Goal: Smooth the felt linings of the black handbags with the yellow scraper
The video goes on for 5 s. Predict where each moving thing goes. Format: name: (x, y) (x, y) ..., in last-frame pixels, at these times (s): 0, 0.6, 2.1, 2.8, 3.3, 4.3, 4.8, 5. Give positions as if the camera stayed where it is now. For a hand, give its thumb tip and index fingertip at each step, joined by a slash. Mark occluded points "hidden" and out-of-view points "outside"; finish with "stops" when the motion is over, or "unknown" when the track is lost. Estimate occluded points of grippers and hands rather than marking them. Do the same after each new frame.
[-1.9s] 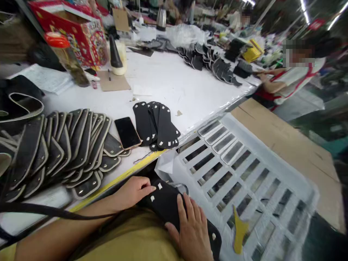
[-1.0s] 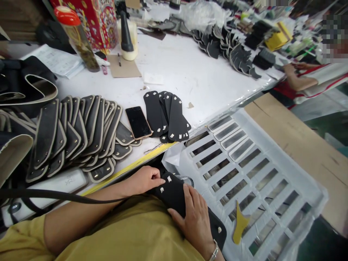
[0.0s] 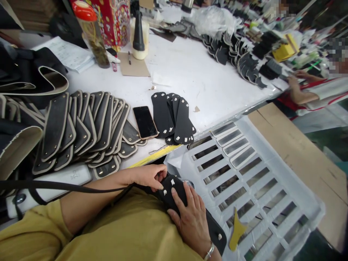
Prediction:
black handbag with felt base: (184, 203) (189, 207) (198, 221) (195, 221) (196, 221) (197, 224) (199, 227) (199, 227)
left hand: (162, 188)/(164, 179) (172, 180)/(176, 178) (186, 228)/(205, 208) (196, 237)/(212, 221) (196, 236)/(213, 224) (207, 251)/(222, 242) (198, 240)/(221, 239) (191, 240)/(216, 227)
right hand: (173, 209)/(172, 189) (169, 212)/(172, 192) (209, 260)/(222, 227) (208, 255)/(219, 230) (226, 252)/(222, 235) outside/(226, 240) outside/(230, 237) outside/(225, 235)

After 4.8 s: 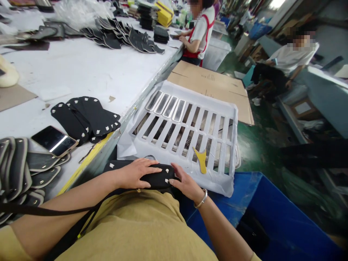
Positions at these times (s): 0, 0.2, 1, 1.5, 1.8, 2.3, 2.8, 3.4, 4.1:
black handbag with felt base: (141, 176) (142, 176) (137, 175) (128, 173) (125, 172) (126, 176) (126, 176) (126, 176) (132, 175)
left hand: (147, 185)/(161, 170) (145, 189)/(157, 166) (122, 182)/(129, 156) (109, 177)/(108, 156) (106, 176)/(109, 157) (103, 177)/(108, 158) (102, 170)/(109, 160) (103, 165)/(109, 160) (100, 164)/(112, 161)
right hand: (169, 183)/(168, 165) (161, 194)/(160, 165) (155, 186)/(156, 166) (137, 184)/(137, 159) (127, 183)/(126, 158) (114, 183)/(117, 156) (118, 178)/(125, 154) (109, 164)/(114, 160) (153, 168)/(150, 160)

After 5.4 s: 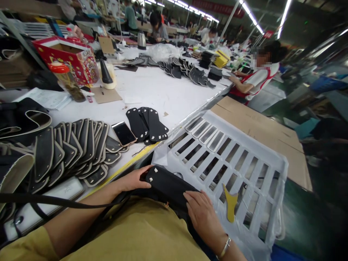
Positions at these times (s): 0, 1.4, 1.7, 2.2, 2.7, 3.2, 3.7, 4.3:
black handbag with felt base: (172, 192) (170, 182) (174, 187) (177, 190) (177, 191) (181, 196) (190, 198) (199, 201)
left hand: (150, 187)/(155, 166) (151, 183)/(157, 168) (151, 183)/(158, 168) (152, 183)/(154, 162) (156, 173)/(155, 168) (172, 210)/(187, 182) (181, 205)/(203, 184) (186, 200)/(206, 178)
right hand: (191, 206)/(183, 196) (171, 197)/(172, 176) (189, 206)/(187, 186) (212, 207)/(211, 192) (210, 200)/(203, 195) (205, 202)/(196, 200) (219, 210)/(210, 205) (207, 202)/(197, 196)

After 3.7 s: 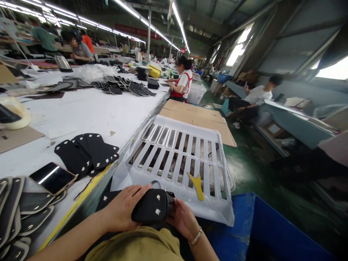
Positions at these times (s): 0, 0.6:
black handbag with felt base: (147, 207) (156, 204)
left hand: (138, 220)/(151, 187) (143, 211)/(154, 179)
right hand: (176, 200)/(169, 200) (163, 200)/(156, 199)

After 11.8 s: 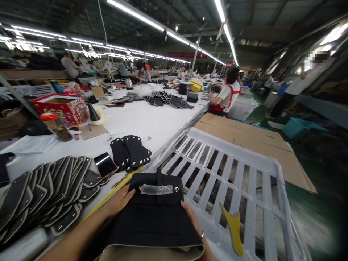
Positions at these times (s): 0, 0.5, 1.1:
left hand: (135, 190)/(140, 186) (143, 182)/(145, 188) (144, 188)/(141, 191)
right hand: (183, 201)/(176, 197) (184, 202)/(177, 200) (178, 216)/(177, 222)

